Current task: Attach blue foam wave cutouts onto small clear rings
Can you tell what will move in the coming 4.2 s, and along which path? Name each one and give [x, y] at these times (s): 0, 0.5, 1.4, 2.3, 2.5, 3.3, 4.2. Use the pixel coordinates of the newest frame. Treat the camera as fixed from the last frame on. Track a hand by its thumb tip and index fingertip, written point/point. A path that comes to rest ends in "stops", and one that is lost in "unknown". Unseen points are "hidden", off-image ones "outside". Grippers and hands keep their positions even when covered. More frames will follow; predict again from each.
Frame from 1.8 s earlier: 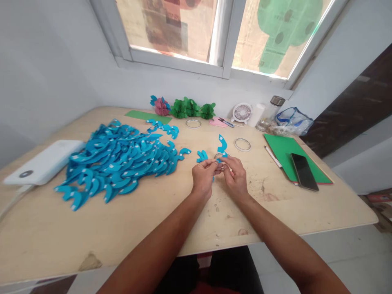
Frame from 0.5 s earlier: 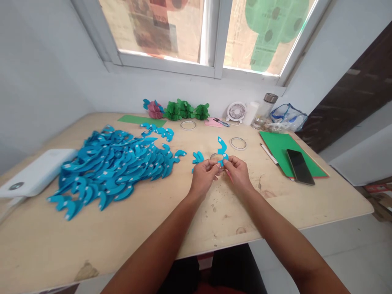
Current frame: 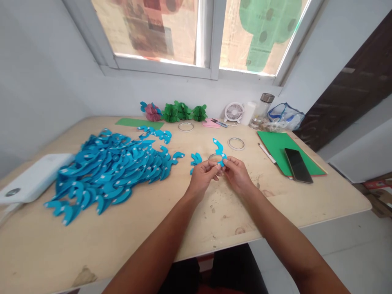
blue foam wave cutout assembly: [219, 152] [220, 152] [206, 167] [219, 165] [219, 164] [215, 170] [212, 170]
left hand: [222, 166]/[221, 170] [220, 164]/[220, 166] [215, 160]/[211, 156] [224, 167]/[224, 163] [224, 168]/[224, 164] [219, 167]/[218, 166] [216, 167]/[214, 164]
right hand: [223, 160]/[225, 167] [222, 161]/[223, 166] [215, 170]/[215, 172] [221, 164]/[218, 165] [221, 163]/[219, 165] [222, 164]/[222, 168] [232, 169]/[228, 168]

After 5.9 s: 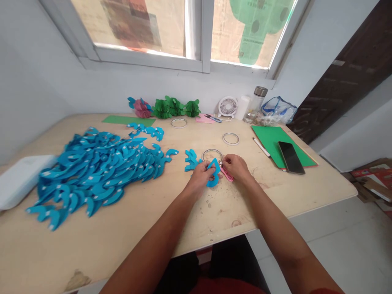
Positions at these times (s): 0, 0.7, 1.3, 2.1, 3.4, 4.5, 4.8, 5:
right hand: [226, 164]/[223, 166] [225, 164]/[223, 165] [225, 163]/[223, 166] [219, 158]/[221, 161] [215, 162]/[218, 164] stops

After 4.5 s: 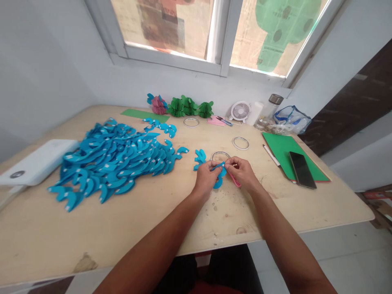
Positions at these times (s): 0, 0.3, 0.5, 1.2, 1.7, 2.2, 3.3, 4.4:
right hand: [225, 166]/[226, 168] [226, 166]/[226, 168] [226, 166]/[226, 167] [224, 163]/[224, 166] [224, 162]/[224, 164] [223, 162]/[224, 164] [223, 164]/[222, 167] [228, 159]/[227, 160]

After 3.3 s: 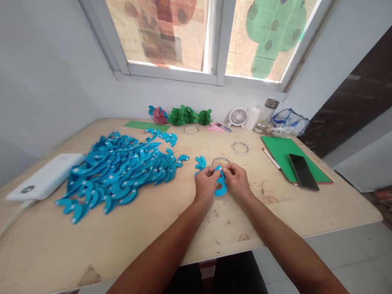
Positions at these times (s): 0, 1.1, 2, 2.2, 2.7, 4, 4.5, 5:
blue foam wave cutout assembly: [220, 181] [219, 177] [223, 172] [221, 170] stops
left hand: [220, 172]/[221, 172] [220, 167]/[218, 168] [229, 173]/[228, 171] [226, 173]/[224, 171] [223, 171]/[219, 169] [222, 171]/[222, 168] [222, 174]/[223, 170] [219, 173]/[222, 169]
right hand: [222, 170]/[222, 172] [227, 165]/[226, 165] [228, 166]/[231, 157] [230, 164]/[231, 159] [224, 167]/[226, 173] [226, 170]/[226, 175] stops

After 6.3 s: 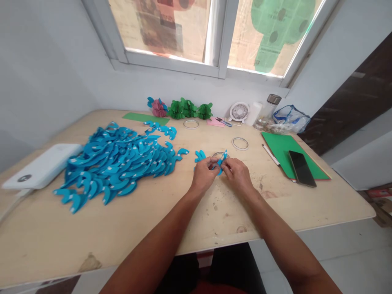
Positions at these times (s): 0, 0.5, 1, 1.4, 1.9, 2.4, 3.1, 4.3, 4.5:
blue foam wave cutout assembly: [222, 162] [220, 161] [219, 159] [223, 160] [220, 163] [228, 167] [231, 167] [209, 165] [209, 171]
left hand: [219, 168]/[223, 163] [219, 168]/[220, 162] [221, 167]/[220, 162] [218, 157]/[221, 158] [223, 162]/[220, 167] [230, 172]/[227, 177] [227, 174]/[230, 176] [208, 175]/[207, 171] [205, 172]/[206, 173]
right hand: [223, 166]/[223, 171] [223, 165]/[223, 170] [222, 167]/[223, 168] [225, 163]/[228, 166] [225, 162]/[226, 166] [231, 157]/[232, 163] [237, 154]/[234, 159] [241, 157]/[235, 159] [240, 157]/[234, 159]

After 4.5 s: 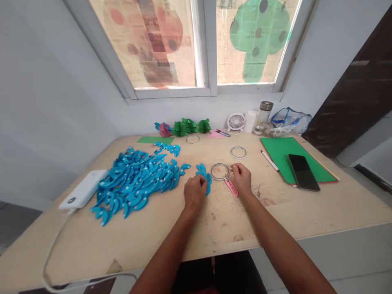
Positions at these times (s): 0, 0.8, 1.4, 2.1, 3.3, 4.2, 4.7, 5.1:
pink thread snips: [230, 186] [230, 186] [229, 179] [235, 160] [234, 163] [223, 167] stops
left hand: [203, 184]/[205, 185] [208, 178]/[211, 179] [219, 179]/[221, 181] [216, 171]/[218, 171] [218, 172]/[221, 167] stops
right hand: [234, 167]/[230, 169] [231, 169]/[230, 171] [228, 180]/[232, 183] [233, 161]/[232, 165] [229, 164]/[230, 161] [223, 168]/[222, 174] stops

